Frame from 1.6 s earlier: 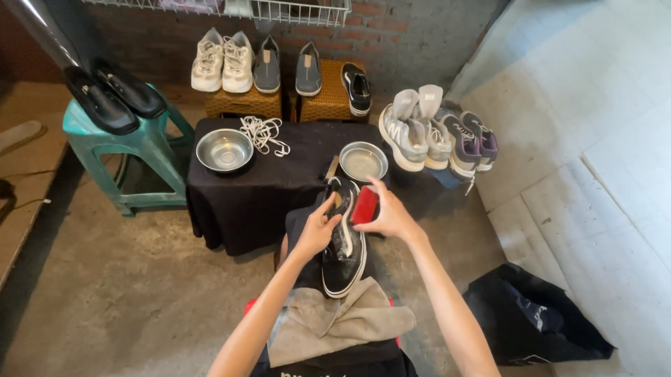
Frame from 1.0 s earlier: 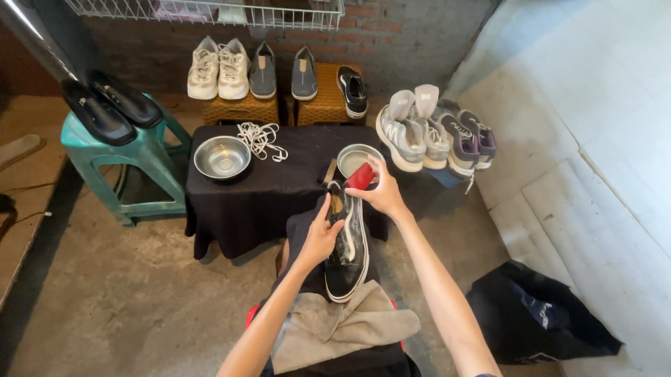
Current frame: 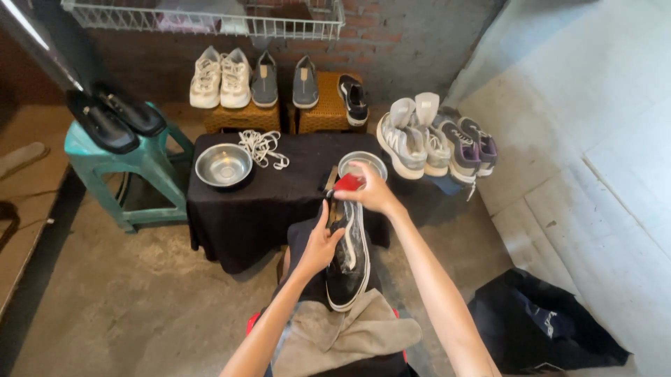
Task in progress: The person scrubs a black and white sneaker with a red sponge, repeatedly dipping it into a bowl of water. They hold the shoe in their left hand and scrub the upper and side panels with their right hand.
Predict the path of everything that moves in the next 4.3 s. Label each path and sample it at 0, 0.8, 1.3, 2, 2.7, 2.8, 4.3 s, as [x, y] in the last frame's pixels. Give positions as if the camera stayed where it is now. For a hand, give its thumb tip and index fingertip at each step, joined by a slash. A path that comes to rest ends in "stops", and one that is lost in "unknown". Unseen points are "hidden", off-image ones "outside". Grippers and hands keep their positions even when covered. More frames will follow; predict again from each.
red scrubbing sponge: [347, 184] [347, 179] [347, 179] [360, 187] [366, 193] [361, 198] [356, 219]
left hand: [340, 229]/[323, 202] [341, 229]/[337, 205] [340, 231]/[336, 208] [338, 229]/[331, 206] [338, 228]/[331, 205] [338, 229]/[331, 205] [332, 228]/[325, 205]
right hand: [332, 196]/[349, 162] [330, 190]/[347, 164] [331, 189]/[352, 163] [341, 193]/[366, 171] [351, 196]/[376, 174] [345, 203]/[364, 183] [341, 244]/[364, 196]

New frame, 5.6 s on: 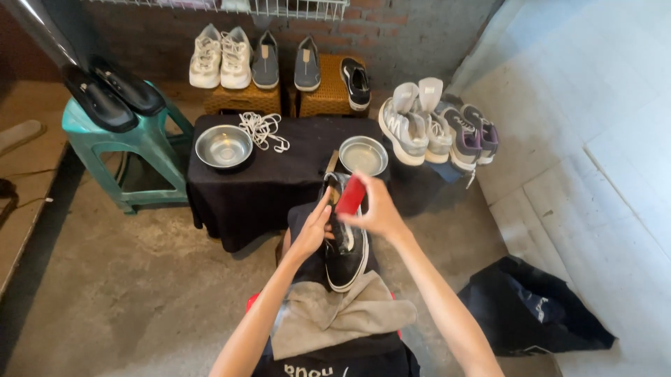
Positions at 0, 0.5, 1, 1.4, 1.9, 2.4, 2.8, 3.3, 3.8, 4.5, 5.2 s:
red scrubbing sponge: [350, 197] [343, 211] [340, 227] [349, 213] [343, 234] [352, 215] [348, 241] [350, 241] [359, 235] [371, 237] [361, 257]
left hand: [327, 209]/[328, 191] [328, 201]/[331, 189] [328, 204]/[330, 194] [322, 201]/[328, 191] [326, 201]/[331, 191] [331, 204]/[339, 194] [330, 202]/[343, 195] [332, 204]/[351, 203] [347, 226]/[352, 204] [346, 230]/[360, 213] [346, 227]/[362, 214]
right hand: [337, 223]/[356, 172] [334, 244]/[340, 185] [335, 254]/[330, 200] [346, 238]/[347, 187] [341, 261]/[336, 221] [343, 241]/[351, 201] [345, 267]/[345, 227] [343, 267]/[350, 228] [350, 258]/[362, 223] [353, 266]/[369, 231] [356, 288]/[362, 245]

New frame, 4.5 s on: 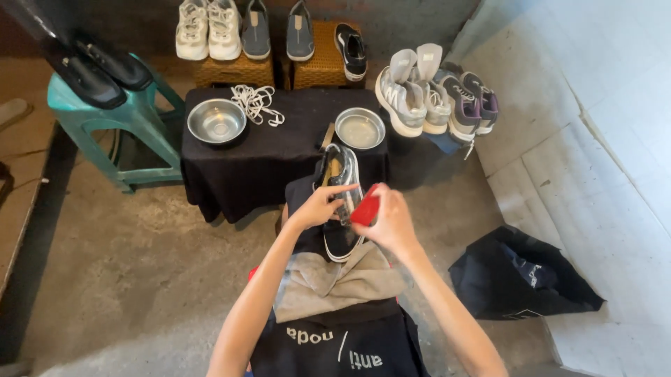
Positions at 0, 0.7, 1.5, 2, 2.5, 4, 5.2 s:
black and white sneaker: [341, 204] [341, 202] [340, 202] [341, 202] [341, 205] [339, 182] [340, 183]
red scrubbing sponge: [366, 207] [357, 228] [362, 218] [366, 212] [368, 208] [370, 180] [367, 166]
left hand: [341, 202]/[355, 184] [341, 198]/[357, 185] [352, 202]/[363, 184] [350, 202]/[357, 183] [349, 201]/[356, 182] [344, 184]/[352, 157] [348, 187]/[353, 160]
right hand: [349, 237]/[364, 202] [353, 257]/[358, 216] [356, 245]/[365, 204] [357, 238]/[372, 201] [357, 232]/[375, 197] [360, 206]/[373, 167] [353, 187]/[375, 154]

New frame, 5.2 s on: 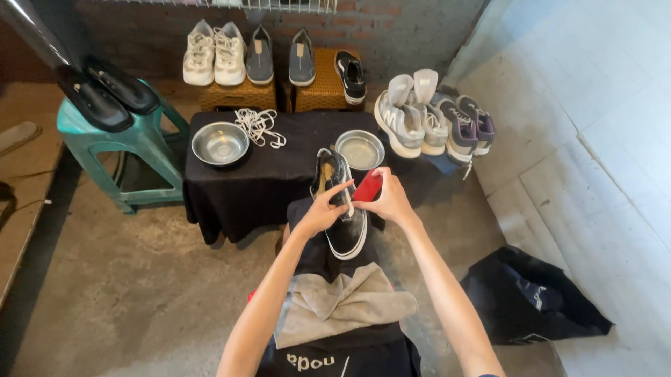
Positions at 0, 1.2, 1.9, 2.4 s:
red scrubbing sponge: [367, 187] [360, 222] [367, 184] [363, 182]
left hand: [349, 208]/[353, 181] [346, 199]/[344, 165] [349, 204]/[357, 179] [347, 213]/[344, 171]
right hand: [353, 208]/[374, 175] [355, 252]/[363, 210] [356, 211]/[374, 174] [351, 208]/[368, 170]

